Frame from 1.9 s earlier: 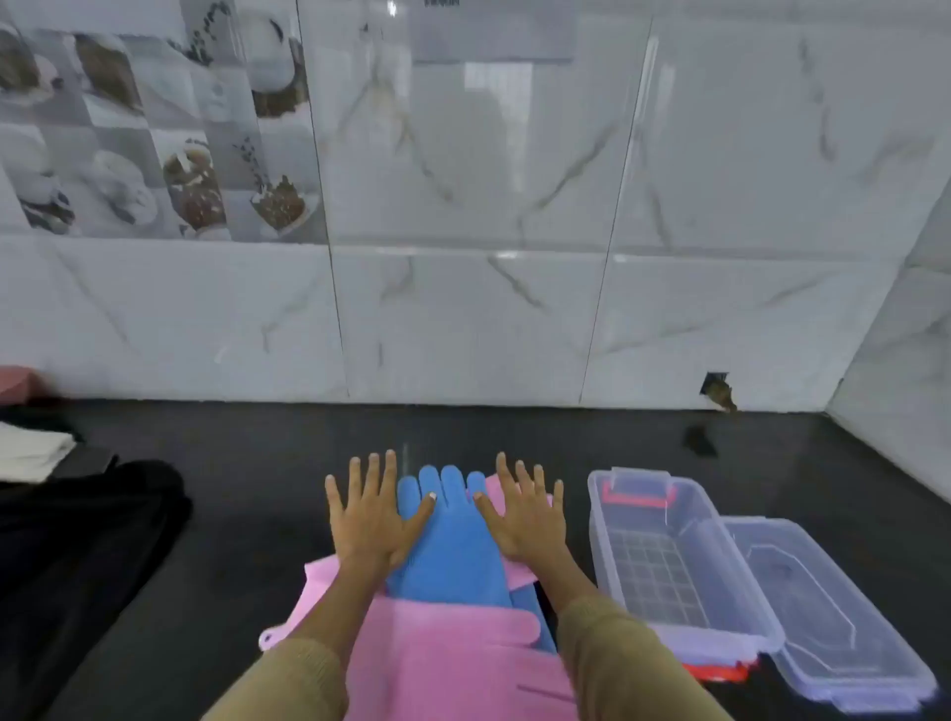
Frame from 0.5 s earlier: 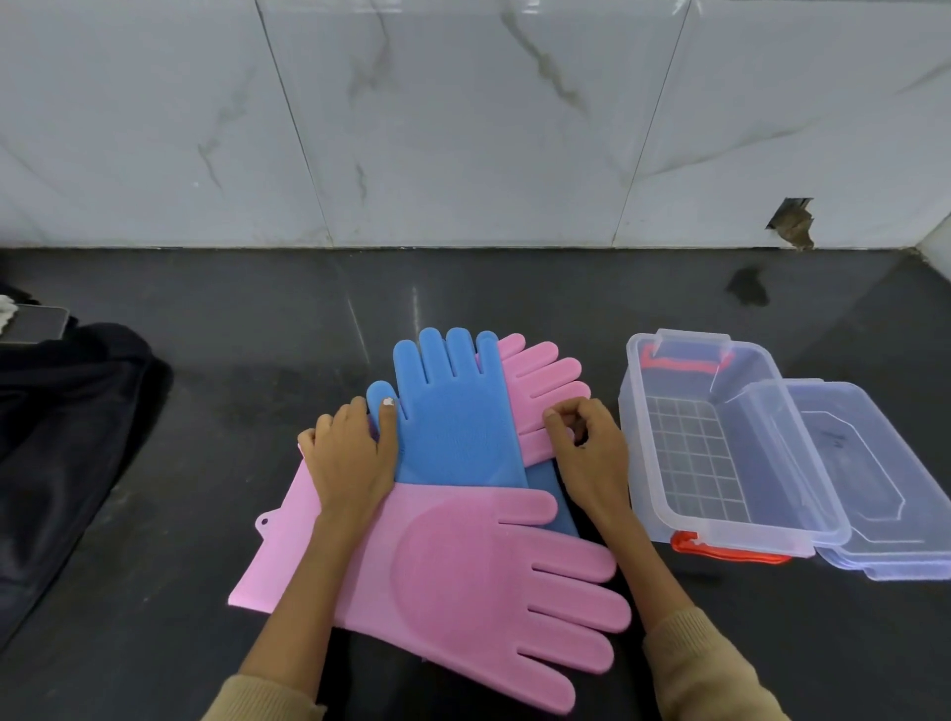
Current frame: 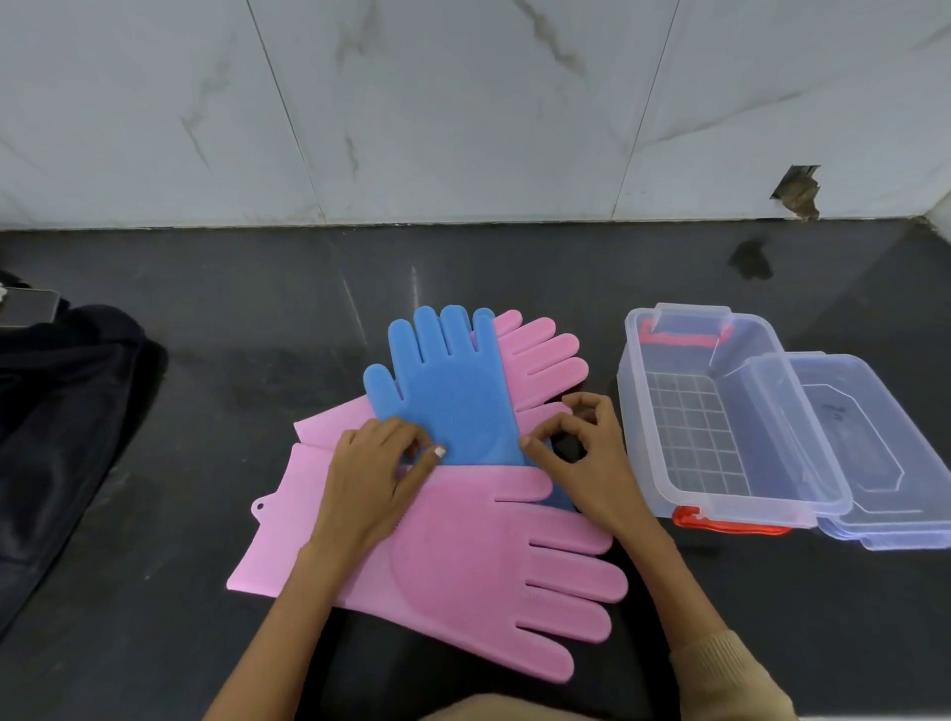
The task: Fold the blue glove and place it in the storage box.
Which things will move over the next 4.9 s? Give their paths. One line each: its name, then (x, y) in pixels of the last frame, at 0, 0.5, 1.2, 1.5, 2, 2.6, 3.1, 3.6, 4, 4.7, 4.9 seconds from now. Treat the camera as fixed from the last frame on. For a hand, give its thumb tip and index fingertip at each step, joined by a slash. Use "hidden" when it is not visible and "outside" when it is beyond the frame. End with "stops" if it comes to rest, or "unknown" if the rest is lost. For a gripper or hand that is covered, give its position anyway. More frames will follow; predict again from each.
blue silicone glove: (458, 428) (455, 422) (386, 417) (203, 443) (219, 439) (205, 456) (205, 456) (205, 456) (205, 456) (229, 451) (218, 448)
blue silicone glove: (559, 498) (545, 476) (431, 434) (280, 363) (270, 436) (408, 430) (538, 465) (508, 471) (469, 471) (468, 436) (468, 436)
pink silicone glove: (423, 550) (421, 546) (332, 543) (152, 568) (84, 582) (157, 568) stops
pink silicone glove: (528, 372) (534, 378) (460, 360) (259, 363) (242, 369) (277, 366) stops
left hand: (435, 441)/(423, 454) (437, 427)/(364, 388) (342, 396)/(306, 402) (150, 427)/(96, 452) (176, 410)/(129, 382) (306, 426)/(295, 386) (472, 424)/(458, 424) (445, 431)/(447, 421) (402, 429)/(399, 429) (125, 428)/(127, 450) (112, 401)/(120, 422)
right hand: (524, 441)/(533, 442) (504, 454)/(544, 441) (407, 427)/(426, 374) (223, 434)/(242, 372) (285, 418)/(267, 428) (470, 415)/(450, 407) (593, 427)/(583, 451) (564, 444)/(561, 451) (521, 439)/(520, 448) (234, 367)/(259, 385) (222, 347)/(232, 360)

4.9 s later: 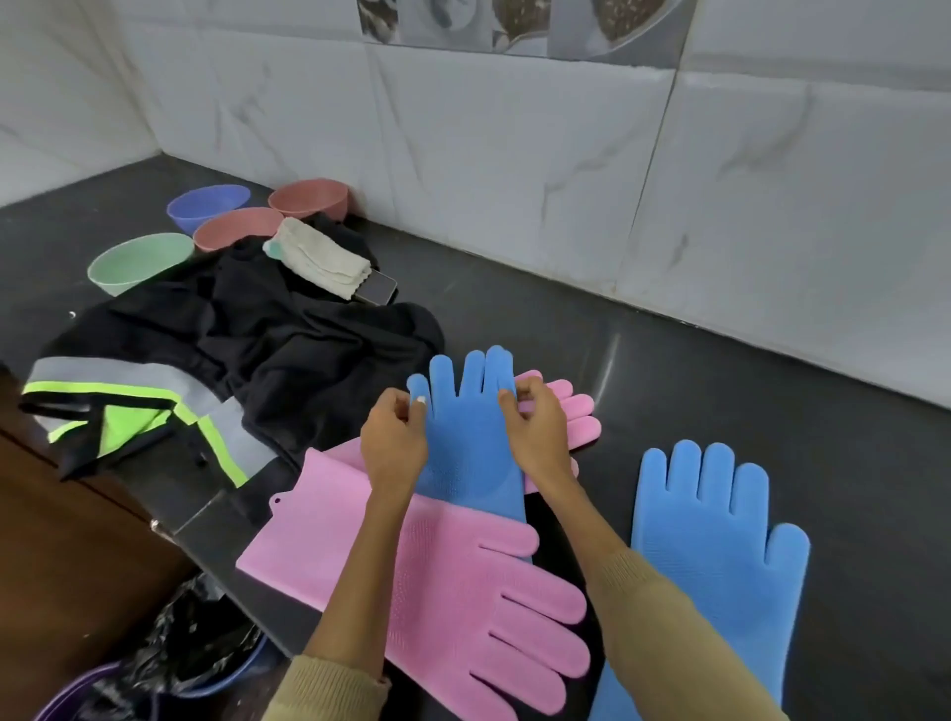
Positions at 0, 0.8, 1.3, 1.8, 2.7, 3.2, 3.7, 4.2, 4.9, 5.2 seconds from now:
blue silicone glove: (468, 473) outside outside outside outside stops
blue silicone glove: (713, 610) (713, 610) (713, 610) (713, 610) (696, 642) (682, 643) (701, 647) outside outside outside
left hand: (416, 395)/(414, 414) (876, 399)/(873, 428) (835, 580)/(824, 596) (844, 581)/(819, 618) (659, 531)/(635, 535) (638, 537)/(610, 546) (707, 554)/(683, 531) (908, 634)/(903, 543) (820, 671)/(791, 678) (828, 692)/(788, 678)
right hand: (508, 389)/(508, 401) outside outside outside (815, 615)/(810, 624) (764, 620)/(768, 642) (761, 584)/(737, 559) outside outside outside

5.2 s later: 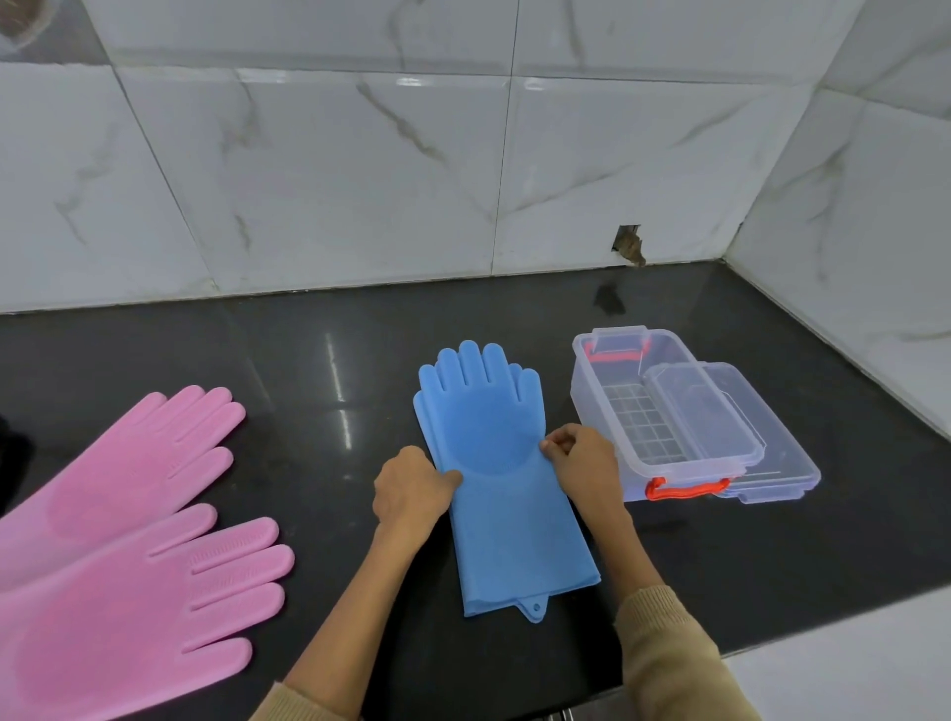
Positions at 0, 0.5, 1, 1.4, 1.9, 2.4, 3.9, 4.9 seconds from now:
blue silicone glove: (423, 416) (423, 416) (347, 433) (330, 442) (326, 442) (325, 443) (407, 472) (382, 419)
blue silicone glove: (502, 483) (501, 482) (424, 496) (415, 501) (415, 503) (414, 502) (409, 468) (385, 422)
left hand: (452, 473)/(436, 484) (453, 469)/(434, 483) (374, 479)/(357, 499) (361, 488)/(350, 512) (358, 495)/(350, 503) (362, 501)/(358, 492) (369, 518)/(347, 523) (351, 436)/(338, 459)
right hand: (545, 437)/(547, 439) (538, 441)/(545, 446) (458, 452)/(470, 452) (451, 458)/(459, 457) (457, 462)/(464, 454) (470, 492)/(445, 479) (465, 472)/(451, 476) (457, 414)/(451, 435)

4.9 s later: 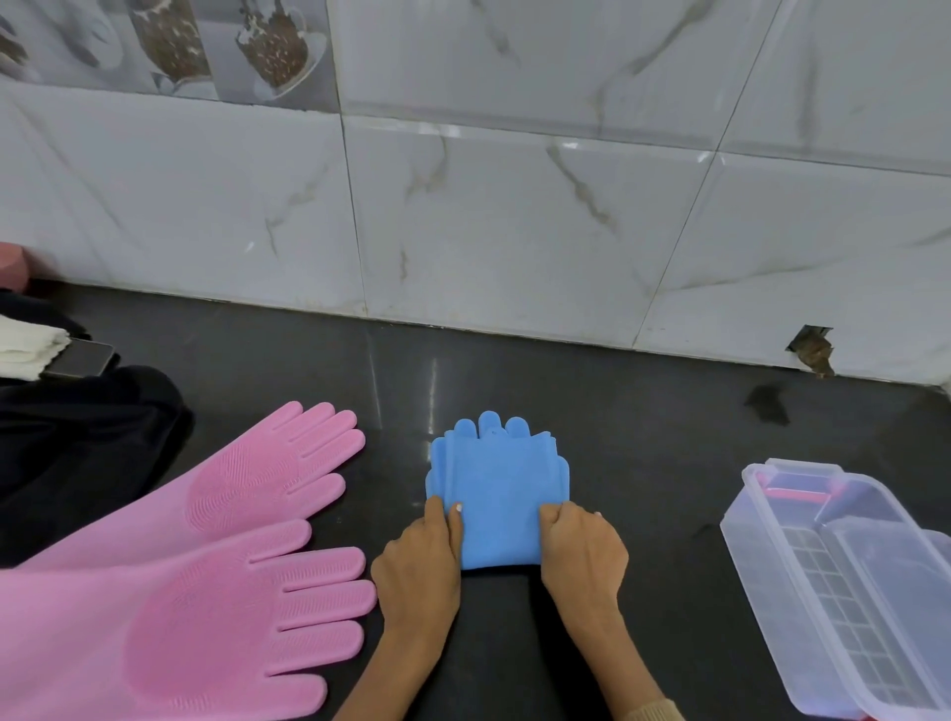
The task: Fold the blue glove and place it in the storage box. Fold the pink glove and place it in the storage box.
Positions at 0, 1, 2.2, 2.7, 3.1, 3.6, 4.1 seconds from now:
blue silicone glove: (498, 498) (486, 533) (852, 585) (843, 590) (837, 594) (829, 598) (829, 598)
blue silicone glove: (498, 498) (487, 535) (855, 586) (835, 584) (819, 582) (799, 580) (799, 580)
left hand: (460, 504)/(440, 521) (439, 511)/(424, 515) (837, 564)/(835, 479) unknown
right hand: (575, 509)/(567, 536) (531, 509)/(537, 508) (868, 587)/(870, 493) unknown

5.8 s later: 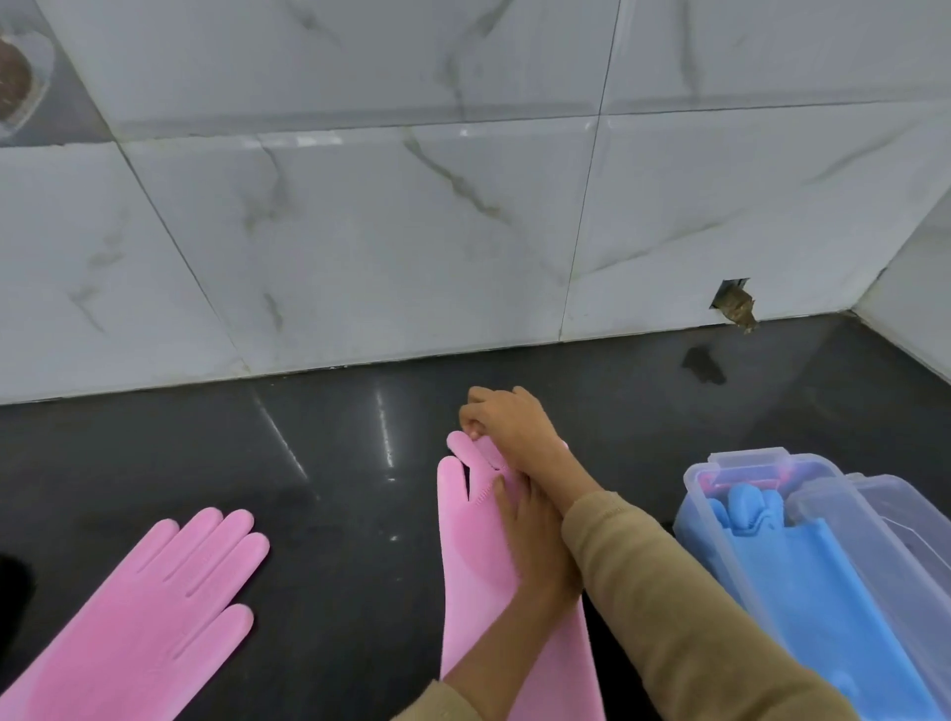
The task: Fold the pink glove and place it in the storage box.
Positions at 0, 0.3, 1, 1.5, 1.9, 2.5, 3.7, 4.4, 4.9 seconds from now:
pink silicone glove: (498, 587) (510, 593) (527, 601) (527, 601) (515, 621) (530, 599) (436, 592) (362, 617) (355, 615)
pink silicone glove: (104, 654) (104, 654) outside (197, 704) (342, 645) (350, 620) (325, 714) (325, 714) (343, 638)
left hand: (574, 477)/(547, 451) (559, 495)/(548, 452) (158, 715)/(131, 659) (279, 627)/(294, 632) (399, 534)/(410, 546) (426, 532)/(439, 544) (379, 508)/(388, 439) (280, 574)/(286, 578) (282, 575)/(277, 629)
right hand: (484, 424)/(477, 434) (489, 420)/(475, 422) (220, 632)/(243, 636) (320, 547)/(324, 583) (441, 482)/(442, 513) (468, 559)/(464, 562) (467, 472)/(461, 435) (422, 554)/(427, 569) (424, 545)/(435, 564)

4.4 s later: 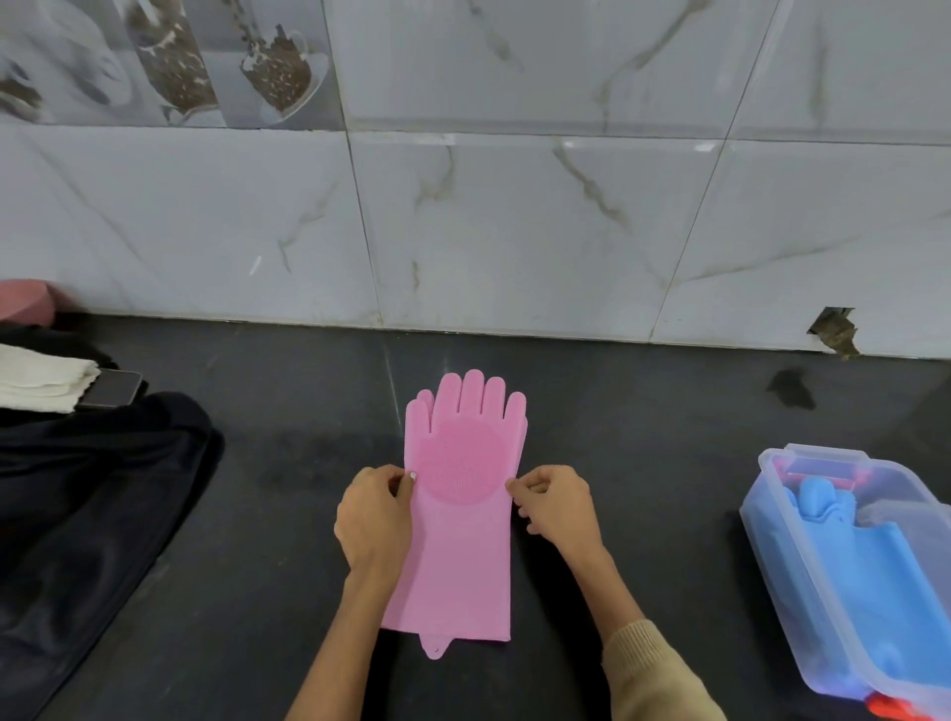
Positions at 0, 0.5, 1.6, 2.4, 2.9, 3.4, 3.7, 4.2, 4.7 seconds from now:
pink silicone glove: (462, 513) (458, 509) (532, 569) (532, 563) (530, 544) (520, 455) stops
pink silicone glove: (416, 431) (458, 508) (531, 564) (531, 562) (530, 550) (519, 456) stops
left hand: (402, 469)/(403, 476) (402, 472)/(398, 506) (470, 516)/(455, 534) (416, 559)/(458, 537) (474, 551)/(473, 555) (468, 472)/(468, 491) (465, 465)/(467, 503) (478, 461)/(468, 507) (487, 464)/(458, 501)
right hand: (512, 482)/(514, 495) (514, 475)/(519, 494) (577, 528)/(595, 532) (606, 582)/(566, 549) (580, 547)/(574, 535) (581, 496)/(581, 497) (576, 494)/(576, 499) (566, 462)/(577, 473) (575, 471)/(590, 470)

